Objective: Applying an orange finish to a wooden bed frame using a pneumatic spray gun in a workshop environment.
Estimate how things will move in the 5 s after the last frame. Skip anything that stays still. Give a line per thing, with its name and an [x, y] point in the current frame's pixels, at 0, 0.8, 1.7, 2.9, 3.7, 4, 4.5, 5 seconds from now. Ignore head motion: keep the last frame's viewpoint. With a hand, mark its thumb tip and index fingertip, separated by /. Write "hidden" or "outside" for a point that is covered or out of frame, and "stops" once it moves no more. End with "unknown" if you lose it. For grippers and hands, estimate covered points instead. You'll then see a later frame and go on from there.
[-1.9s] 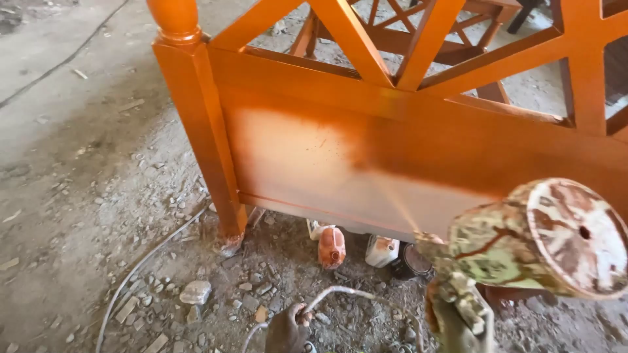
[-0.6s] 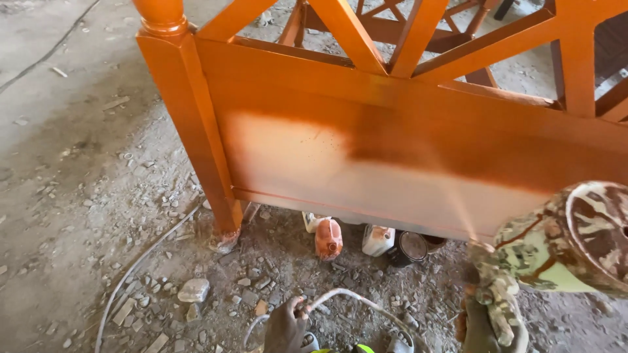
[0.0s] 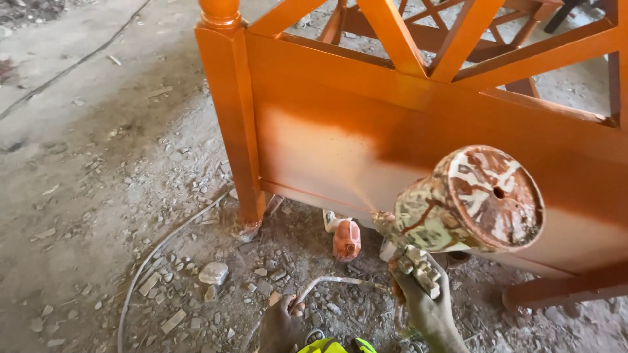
paint-stained spray gun: [437, 221] [576, 282] [442, 223] [414, 222] [591, 291] [509, 267] [429, 235] [504, 256]
grey air hose: [312, 284] [340, 293] [314, 291] [316, 292] [349, 307] [339, 301] [320, 301] [333, 301]
left hand: [300, 305]/[295, 297] [321, 303]/[317, 292] [305, 306]/[298, 300] [306, 313]/[302, 303] [332, 313]/[326, 301] [324, 315]/[321, 306] [314, 320]/[306, 312] [321, 316]/[317, 304]
right hand: [393, 264]/[394, 271] [494, 306]/[491, 315] [400, 271]/[399, 277] [387, 274]/[387, 281] [518, 318]/[513, 340] [455, 308]/[444, 325] [396, 287]/[393, 291] [453, 298]/[443, 309]

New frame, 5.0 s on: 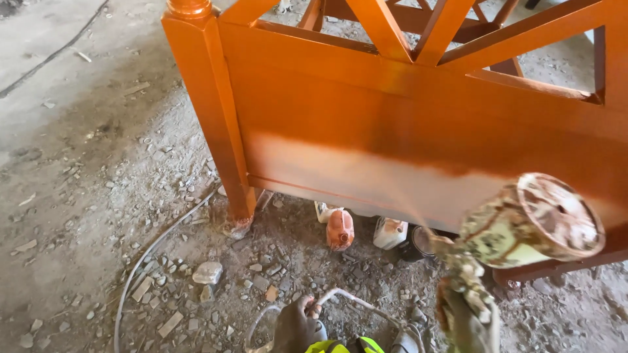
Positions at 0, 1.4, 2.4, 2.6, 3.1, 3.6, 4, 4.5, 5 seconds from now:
paint-stained spray gun: [496, 240] [457, 220] [388, 202] [377, 203] [475, 228] [486, 231] [392, 208] [425, 214] [511, 242]
grey air hose: [329, 294] [323, 292] [302, 294] [300, 297] [323, 297] [328, 294] [308, 296] [315, 297] [335, 298]
left hand: [317, 310]/[312, 299] [313, 303]/[307, 298] [294, 315]/[290, 308] [294, 317]/[287, 310] [313, 311]/[306, 303] [317, 311]/[310, 301] [305, 312]/[297, 308] [303, 319]/[298, 306] [320, 310]/[316, 299]
right hand: [447, 285]/[437, 297] [418, 271]/[414, 283] [366, 254]/[368, 270] [359, 255]/[360, 269] [431, 276]/[427, 286] [440, 279]/[433, 288] [373, 261]/[375, 273] [396, 262]/[393, 280] [463, 283]/[459, 294]

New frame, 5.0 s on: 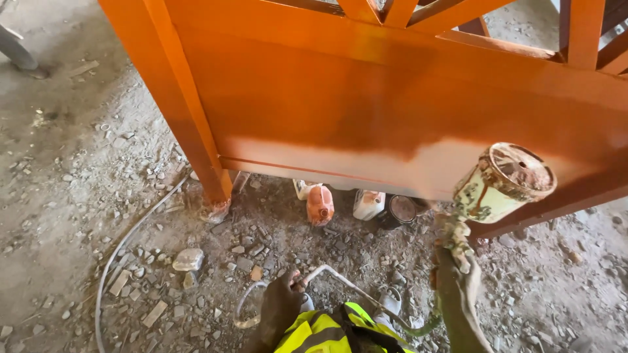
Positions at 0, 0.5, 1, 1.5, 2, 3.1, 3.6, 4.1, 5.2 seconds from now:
paint-stained spray gun: [483, 201] [364, 179] [365, 181] [479, 204] [375, 191] [450, 198] [416, 195] [336, 178] [387, 191]
grey air hose: [318, 271] [287, 273] [289, 278] [316, 274] [293, 274] [313, 270] [310, 274] [286, 272] [299, 274]
left hand: [304, 283]/[299, 273] [282, 291]/[279, 283] [284, 297]/[277, 288] [303, 285]/[299, 277] [290, 288]/[286, 283] [303, 285]/[308, 281] [302, 286]/[307, 284] [284, 289]/[280, 283] [293, 290]/[301, 286]
right hand: [439, 245]/[436, 255] [350, 230]/[352, 239] [352, 231]/[352, 237] [435, 247]/[434, 256] [360, 237]/[362, 247] [416, 238]/[413, 245] [395, 239]/[391, 246] [335, 226]/[341, 215] [372, 237]/[372, 244]

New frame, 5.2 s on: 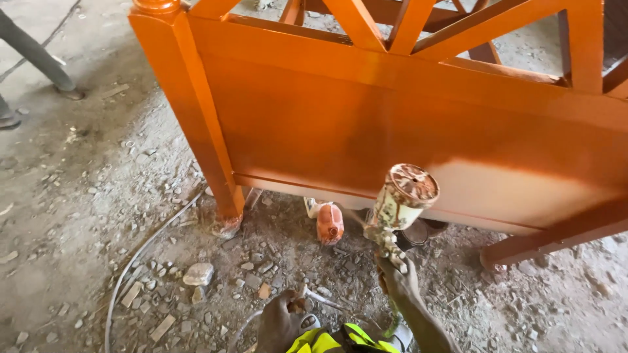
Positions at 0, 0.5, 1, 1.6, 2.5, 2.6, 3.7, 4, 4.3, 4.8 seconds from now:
paint-stained spray gun: [394, 211] [339, 199] [379, 208] [460, 224] [324, 203] [320, 201] [439, 225] [445, 235] [395, 228] [337, 214]
grey air hose: [305, 291] [283, 300] [295, 302] [319, 287] [276, 302] [274, 304] [313, 293] [317, 290] [302, 302] [278, 305]
left hand: [299, 307]/[307, 304] [285, 310]/[281, 308] [291, 310]/[288, 311] [309, 312]/[308, 303] [278, 314]/[279, 317] [278, 315]/[278, 320] [310, 306]/[303, 297] [312, 310]/[306, 302] [303, 319]/[296, 312] [287, 339]/[286, 330]
right hand: [379, 257]/[379, 264] [335, 244]/[337, 248] [364, 252]/[366, 256] [424, 264]/[420, 275] [327, 247]/[324, 242] [322, 246]/[320, 245] [409, 259]/[407, 270] [414, 265]/[408, 276] [377, 260]/[379, 273] [332, 247]/[332, 250]

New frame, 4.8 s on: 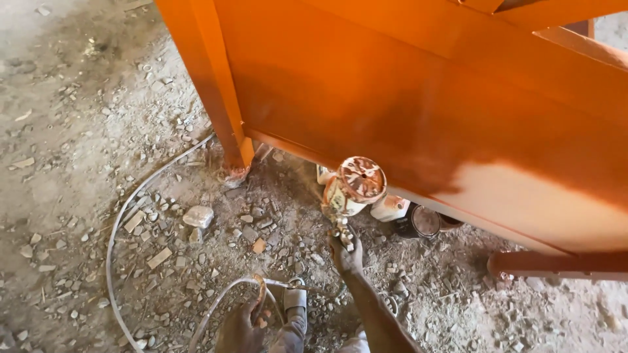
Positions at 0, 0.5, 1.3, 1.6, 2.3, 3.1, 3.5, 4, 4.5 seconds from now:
paint-stained spray gun: [345, 199] [352, 203] [392, 234] [354, 217] [416, 253] [449, 270] [454, 276] [546, 321] [483, 292]
grey air hose: [261, 281] [264, 286] [285, 290] [270, 290] [301, 299] [324, 299] [326, 304] [385, 299] [380, 320]
left hand: [263, 319]/[265, 308] [269, 314]/[268, 310] [289, 316]/[283, 303] [277, 319]/[269, 308] [307, 318]/[298, 304] [329, 312]/[323, 303] [327, 320]/[318, 307] [373, 327]/[364, 316] [382, 328]/[373, 320]
right hand: [331, 235]/[330, 236] [337, 240]/[339, 234] [367, 267]/[366, 275] [338, 253]/[336, 244] [384, 285]/[381, 295] [415, 301]/[409, 304] [417, 306]/[413, 309] [494, 329]/[488, 331] [453, 326]/[449, 325]

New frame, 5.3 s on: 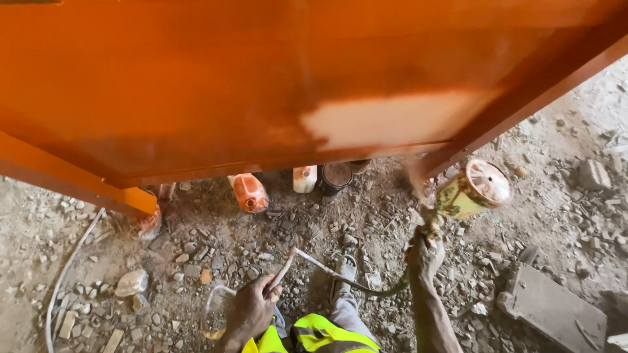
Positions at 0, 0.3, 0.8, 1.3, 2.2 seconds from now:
paint-stained spray gun: [458, 199] [395, 194] [292, 208] [213, 245] [213, 236]
grey air hose: [292, 254] [284, 268] [246, 268] [111, 257] [149, 245]
left hand: [278, 288]/[275, 281] [278, 279]/[273, 270] [318, 228]/[334, 223] [235, 288]/[240, 272] [249, 263]/[261, 259]
right hand: [420, 229]/[416, 233] [379, 237]/[373, 242] [325, 245]/[328, 220] outside [189, 203]/[196, 175]

